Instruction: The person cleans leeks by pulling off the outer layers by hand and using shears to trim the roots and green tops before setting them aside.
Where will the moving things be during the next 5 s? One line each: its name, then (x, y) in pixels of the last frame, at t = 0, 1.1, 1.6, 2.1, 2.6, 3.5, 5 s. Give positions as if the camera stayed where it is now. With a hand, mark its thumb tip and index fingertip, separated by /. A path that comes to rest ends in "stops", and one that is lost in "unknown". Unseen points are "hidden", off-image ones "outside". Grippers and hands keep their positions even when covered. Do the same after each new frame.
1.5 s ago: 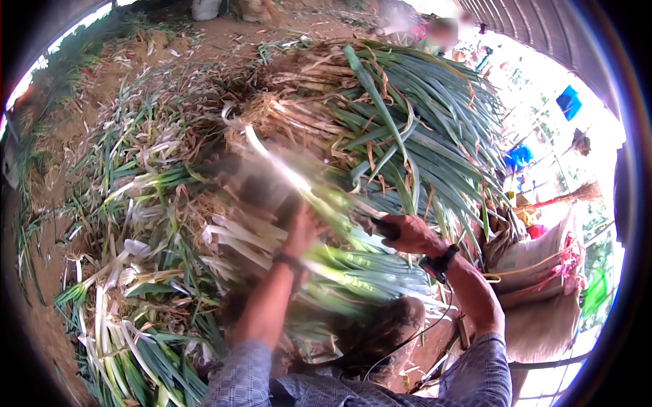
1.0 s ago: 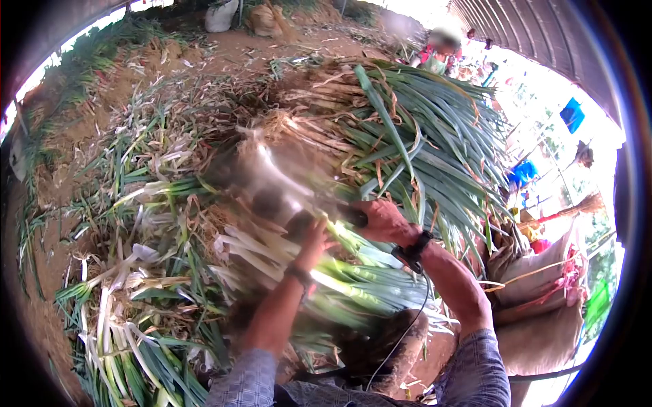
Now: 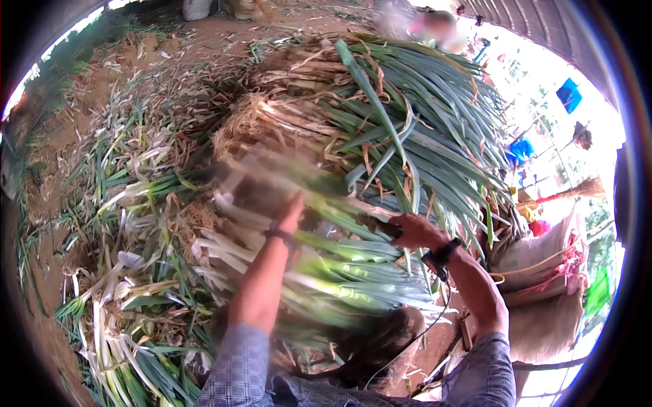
black-handled shears: (384, 228) (400, 324) (349, 298) (370, 297) (416, 343) (407, 339) (366, 323)
bunch of peeled leeks: (321, 273) (336, 289) (331, 288) (334, 290) (340, 292) (332, 287) (327, 309)
left hand: (303, 194)/(300, 195) (346, 306)/(352, 304) (348, 307)/(353, 308) (329, 300)/(348, 303) (326, 299)/(335, 302) (312, 283)/(319, 277) (319, 326)/(344, 322)
right hand: (394, 244)/(392, 228) (414, 338)/(413, 328) (362, 317)/(361, 298) (377, 320)/(377, 298) (421, 359)/(419, 342) (418, 347)/(412, 333) (376, 340)/(372, 320)

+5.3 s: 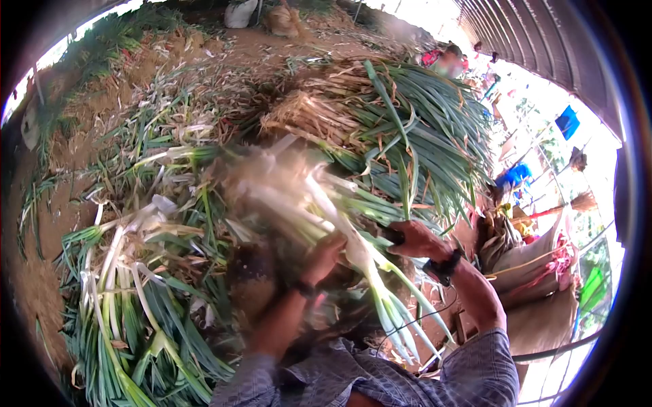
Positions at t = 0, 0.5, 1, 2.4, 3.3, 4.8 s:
black-handled shears: (387, 234) (408, 267) (374, 242) (384, 259) (380, 234) (398, 230)
bunch of peeled leeks: (344, 234) (336, 227) (336, 237) (314, 243) (312, 237) (332, 213)
left hand: (342, 239)/(351, 234) (339, 223)/(340, 223) (351, 237)/(350, 242) (303, 225)/(303, 226) (298, 210)/(297, 212) (311, 182)/(318, 177)
right hand: (391, 249)/(390, 232) (412, 282)/(406, 263) (389, 253)/(383, 239) (391, 268)/(385, 259) (393, 248)/(388, 234) (405, 238)/(401, 224)

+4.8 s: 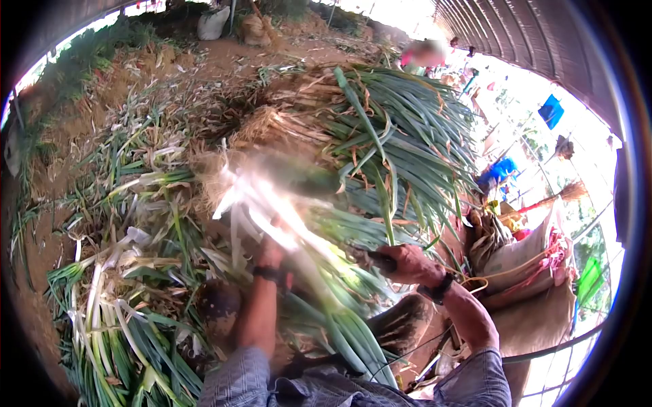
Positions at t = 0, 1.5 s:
black-handled shears: (375, 259) (341, 253)
right hand: (384, 268)/(378, 253) (338, 269)/(329, 253)

